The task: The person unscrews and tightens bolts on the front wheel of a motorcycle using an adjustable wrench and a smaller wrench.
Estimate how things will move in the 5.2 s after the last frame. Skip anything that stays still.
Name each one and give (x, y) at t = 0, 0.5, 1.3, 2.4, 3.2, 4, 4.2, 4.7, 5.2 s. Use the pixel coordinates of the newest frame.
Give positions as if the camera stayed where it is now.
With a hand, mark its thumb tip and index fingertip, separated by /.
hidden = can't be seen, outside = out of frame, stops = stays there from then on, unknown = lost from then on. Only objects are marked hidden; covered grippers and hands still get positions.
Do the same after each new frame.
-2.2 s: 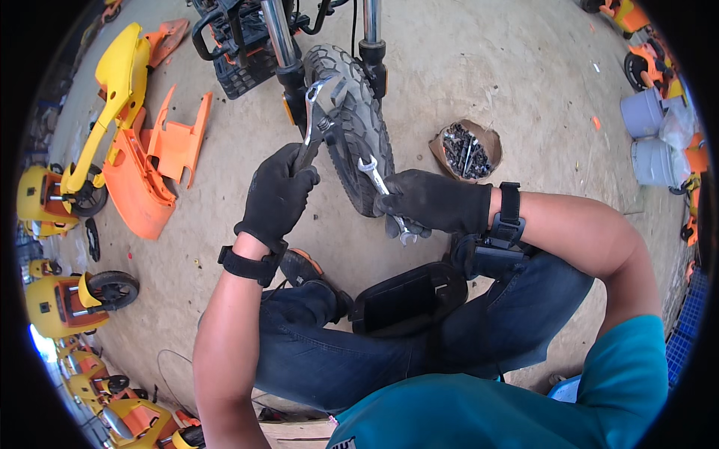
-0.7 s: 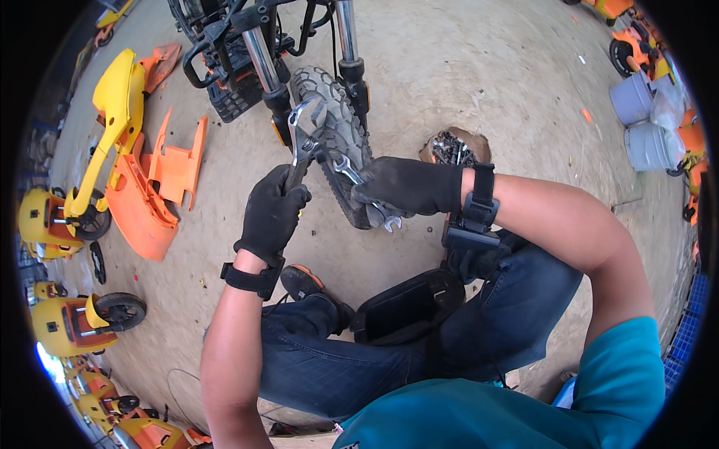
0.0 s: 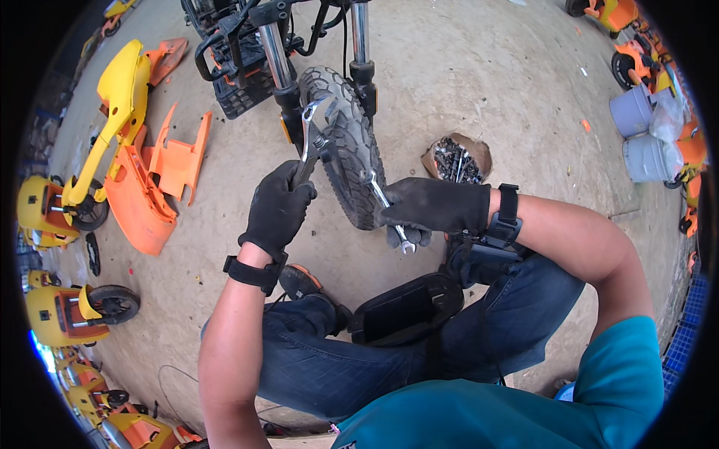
large adjustable wrench: (308, 157) (308, 158) (308, 159) (310, 163) (312, 163) (307, 160) (287, 149) (263, 151) (278, 159)
small silver open-end wrench: (389, 210) (392, 207) (390, 189) (404, 175) (405, 181) (404, 175) (404, 182) (406, 179) (411, 175)
left hand: (308, 191)/(310, 178) (310, 188)/(311, 179) (310, 193)/(312, 178) (311, 184)/(310, 177) (308, 180)/(311, 161) (303, 175)/(306, 160) (291, 164)/(291, 150) (273, 154)/(276, 151) (283, 155)/(284, 145)
right hand: (387, 214)/(387, 224) (391, 210)/(391, 220) (389, 190)/(389, 196) (421, 187)/(418, 183) (418, 190)/(417, 181) (416, 184)/(416, 177) (415, 190)/(418, 178) stops

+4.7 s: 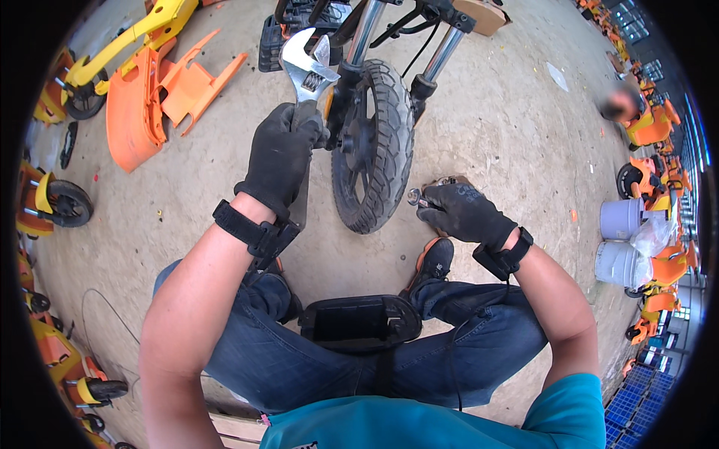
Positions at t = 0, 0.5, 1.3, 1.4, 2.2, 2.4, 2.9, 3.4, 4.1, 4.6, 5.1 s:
large adjustable wrench: (307, 112) (319, 127) (318, 125) (318, 127) (313, 141) (313, 145) (303, 141) (309, 143) (326, 153) (340, 162) (380, 138)
small silver open-end wrench: (420, 200) (427, 198) (423, 199) (422, 200) (416, 194) (415, 195) (420, 203) (420, 188) (398, 163) (430, 126) (409, 135)
left hand: (316, 120)/(318, 119) (328, 126)/(330, 117) (324, 128)/(329, 122) (322, 128)/(329, 122) (320, 134)/(323, 126) (318, 135)/(322, 127) (307, 131)/(311, 122) (315, 136)/(320, 127) (332, 142)/(336, 135) (347, 139)/(346, 137) (367, 132)/(379, 103)
right hand: (424, 212)/(428, 203) (424, 211)/(431, 202) (425, 208)/(427, 201) (423, 207)/(425, 199) (423, 208)/(424, 203) (421, 210)/(422, 205) (425, 213)/(425, 209) (419, 201)/(421, 198) (387, 176)/(399, 175) (424, 143)/(424, 146) (405, 155)/(401, 155)

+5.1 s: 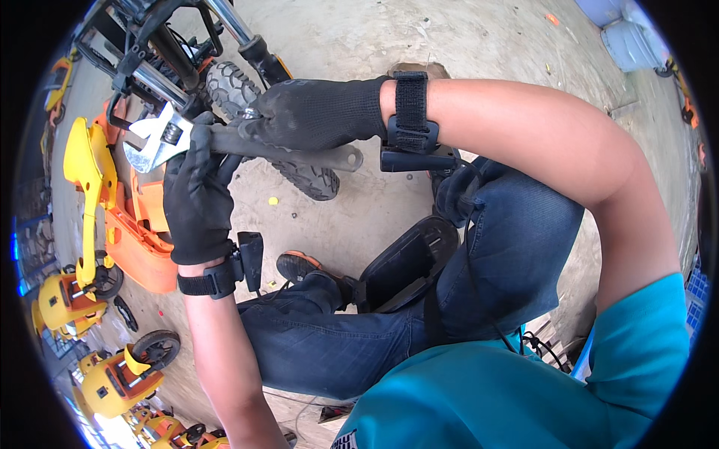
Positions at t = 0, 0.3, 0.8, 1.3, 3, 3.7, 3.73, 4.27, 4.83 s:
large adjustable wrench: (234, 140) (238, 138) (240, 125) (209, 124) (345, 97) hidden hidden hidden hidden
left hand: (216, 152)/(206, 122) (222, 146)/(208, 114) (177, 137)/(197, 113) (187, 132)/(202, 108) (141, 253)/(125, 241) (232, 165)/(213, 145) (229, 157)/(207, 139) (305, 151)/(295, 134) (316, 148)/(306, 130)
right hand: (255, 135)/(269, 128) (265, 118)/(274, 113) (275, 88)/(270, 82) (236, 129)/(247, 114) (336, 90)/(351, 98) (381, 165)/(375, 158) (381, 165)/(375, 158) (390, 165)/(387, 161) (396, 166)/(396, 164)

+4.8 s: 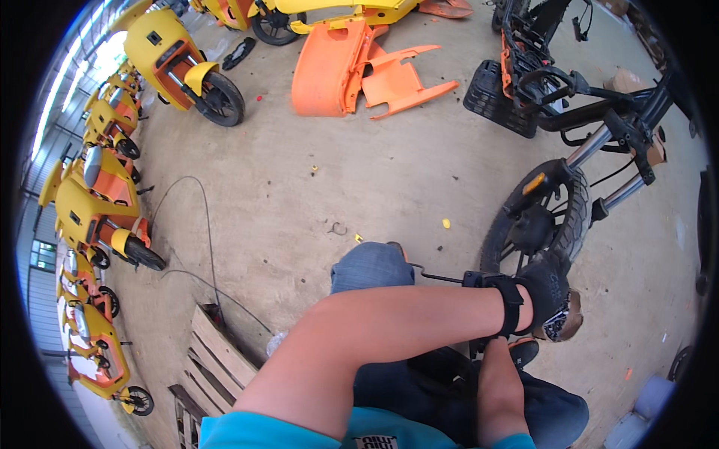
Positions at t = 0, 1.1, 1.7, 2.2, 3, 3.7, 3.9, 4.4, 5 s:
left hand: (553, 292)/(560, 278) (537, 288)/(560, 268) (544, 258)/(553, 232) (540, 264)/(541, 239) (539, 261)/(540, 246) stops
right hand: (495, 315)/(496, 314) (574, 259)/(572, 264) (548, 271)/(555, 263) (541, 277)/(551, 261) stops

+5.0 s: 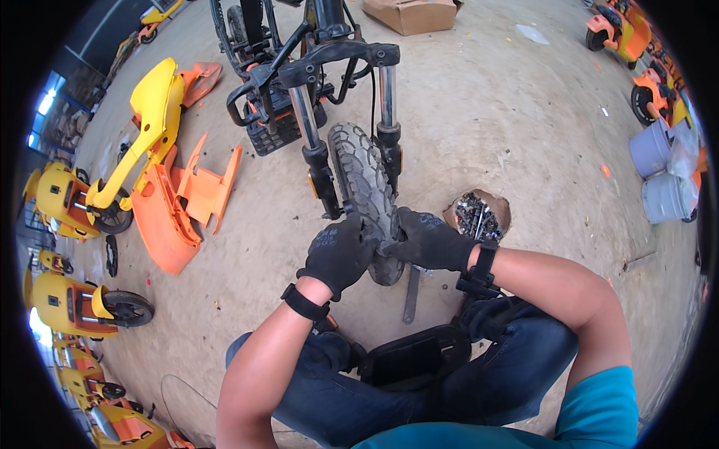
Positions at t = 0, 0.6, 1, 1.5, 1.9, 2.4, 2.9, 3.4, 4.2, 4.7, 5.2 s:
left hand: (371, 239)/(362, 230) (371, 238)/(361, 229) (372, 238)/(360, 228) (370, 239)/(361, 229) (378, 236)/(369, 226) (382, 237)/(377, 224) (381, 256)/(381, 252) (384, 257)/(385, 250) (394, 245)/(394, 234) (382, 266)/(380, 258) (378, 276)/(371, 259)
right hand: (387, 249)/(395, 221) (387, 249)/(393, 219) (386, 249)/(393, 215) (386, 249)/(394, 216) (391, 248)/(395, 220) (420, 256)/(414, 234) (458, 239)/(453, 240) (451, 241)/(453, 240) (444, 246)/(446, 243) (440, 249)/(443, 243) (439, 249)/(443, 242)

